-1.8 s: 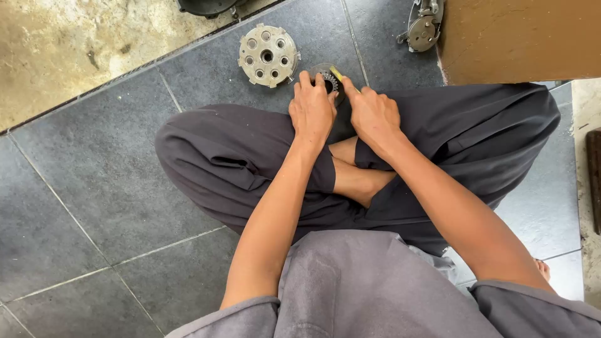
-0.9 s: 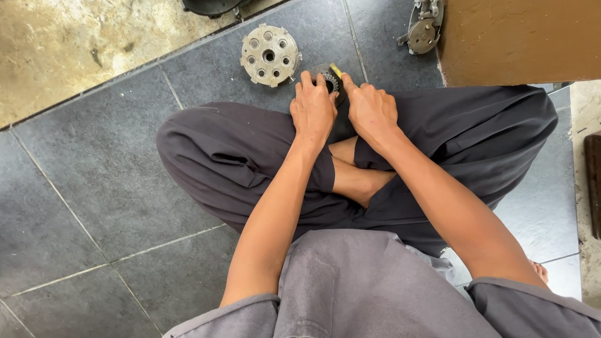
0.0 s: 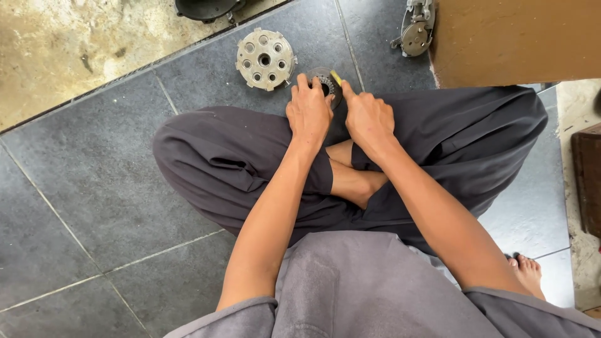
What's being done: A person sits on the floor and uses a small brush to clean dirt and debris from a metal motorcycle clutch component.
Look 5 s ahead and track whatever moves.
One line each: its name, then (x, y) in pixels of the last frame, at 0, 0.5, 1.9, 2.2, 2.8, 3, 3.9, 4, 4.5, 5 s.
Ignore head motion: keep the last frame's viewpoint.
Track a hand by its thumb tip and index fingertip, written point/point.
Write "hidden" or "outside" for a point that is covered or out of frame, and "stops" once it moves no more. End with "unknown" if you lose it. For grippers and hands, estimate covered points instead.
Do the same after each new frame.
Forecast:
yellow-handled wire brush: (346, 92) (345, 95) (342, 91) (343, 86) (345, 95) (341, 91) (342, 96) (342, 90) (336, 82) (341, 86)
right hand: (358, 105)/(345, 83) (359, 109)/(345, 88) (353, 106)/(343, 85) (351, 101)/(342, 80) (355, 108)/(345, 86) (354, 105)/(342, 82) (350, 112)/(341, 87) (351, 106)/(340, 83) (347, 84)/(329, 79) (346, 86)/(344, 94)

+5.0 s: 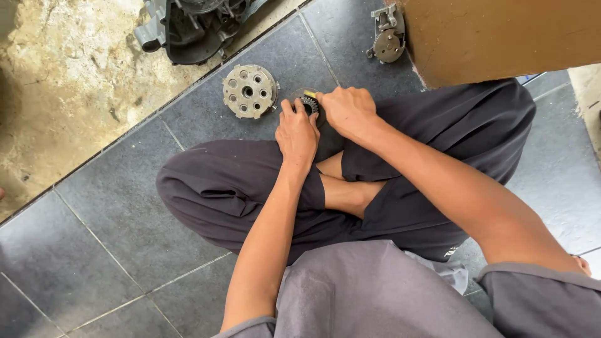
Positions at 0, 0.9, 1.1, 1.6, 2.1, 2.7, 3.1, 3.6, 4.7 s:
right hand: (329, 100)/(330, 107) (334, 105)/(329, 105) (332, 100)/(321, 100) (340, 108)/(327, 104) (332, 100)/(313, 91) (340, 113)/(324, 104) (340, 112)/(328, 107) (340, 109)/(325, 103) (348, 113)/(331, 106)

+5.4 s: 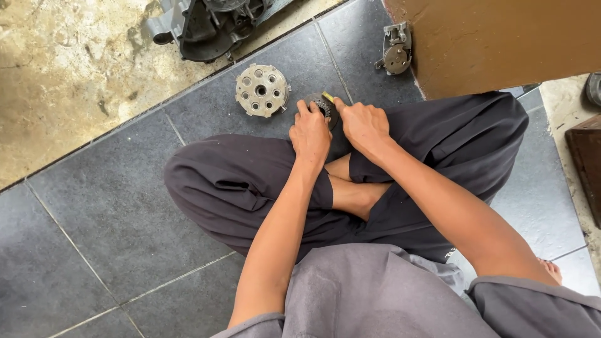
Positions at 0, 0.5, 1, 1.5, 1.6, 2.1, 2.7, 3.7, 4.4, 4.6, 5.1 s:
left hand: (328, 120)/(310, 106) (330, 120)/(311, 105) (325, 121)/(309, 104) (319, 129)/(313, 102) (330, 122)/(312, 100) stops

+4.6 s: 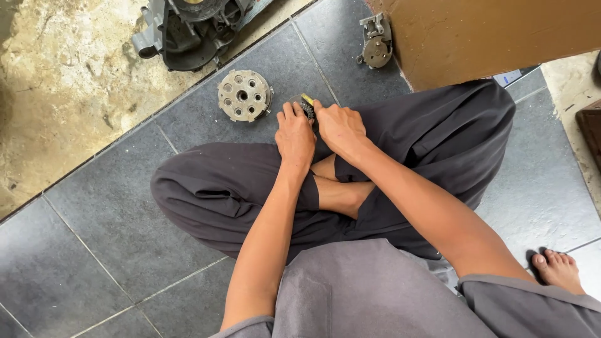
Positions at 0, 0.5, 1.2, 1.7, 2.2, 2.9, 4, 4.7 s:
yellow-handled wire brush: (320, 109) (318, 107) (317, 108) (322, 110) (323, 112) (322, 99) (314, 92) (314, 94)
dark metal clutch gear: (302, 113) (304, 111) (304, 113) (305, 113) (305, 114) (298, 96) stops
left hand: (312, 121)/(293, 106) (314, 121)/(295, 104) (316, 119)/(299, 111) (317, 121)/(299, 111) (316, 120)/(297, 105) (308, 114)/(297, 89) stops
right hand: (326, 115)/(317, 107) (327, 115)/(317, 106) (328, 116)/(315, 103) (331, 117)/(320, 106) (334, 121)/(322, 109) (329, 114)/(323, 92) (322, 102)/(314, 86) (322, 104)/(314, 87)

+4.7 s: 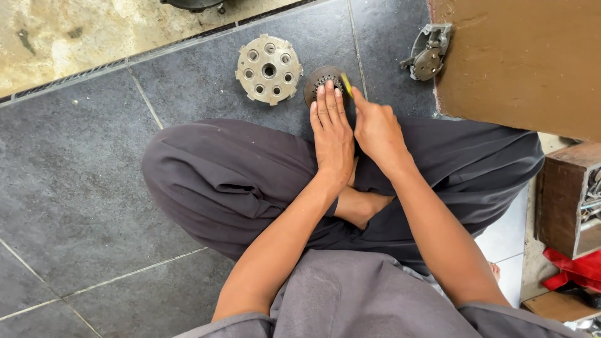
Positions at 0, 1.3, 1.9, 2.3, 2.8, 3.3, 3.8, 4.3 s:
yellow-handled wire brush: (354, 96) (357, 93) (361, 105) (361, 112) (367, 108) (368, 104) (371, 101) (375, 116)
dark metal clutch gear: (327, 88) (331, 88) (335, 90) (335, 93) (327, 94) (337, 101) (350, 111) (349, 118)
left hand: (338, 116)/(336, 88) (336, 116)/(339, 88) (336, 117)/(342, 89) (338, 114)/(341, 89) (334, 107)/(328, 78) (348, 106)/(324, 100) (360, 113)/(335, 121) (323, 93)/(336, 87)
right hand: (362, 111)/(355, 88) (366, 114)/(355, 86) (370, 130)/(361, 99) (368, 138)/(360, 108) (364, 126)/(376, 99) (358, 123)/(368, 102) (364, 111)/(359, 106) (368, 118)/(362, 113)

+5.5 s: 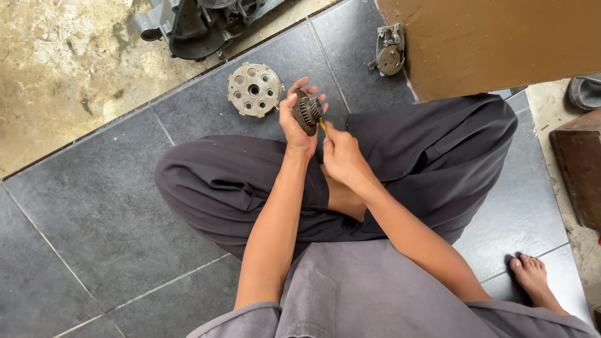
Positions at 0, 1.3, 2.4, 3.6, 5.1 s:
yellow-handled wire brush: (323, 127) (330, 145) (339, 144) (336, 139) (331, 135)
left hand: (292, 94)/(303, 78) (306, 96)/(312, 77) (295, 93)/(323, 92) (300, 90)/(328, 86) (291, 92)/(304, 78)
right hand: (326, 138)/(324, 122) (330, 145)/(325, 133) (349, 150)/(333, 137) (343, 143)/(330, 132) (338, 141)/(332, 129)

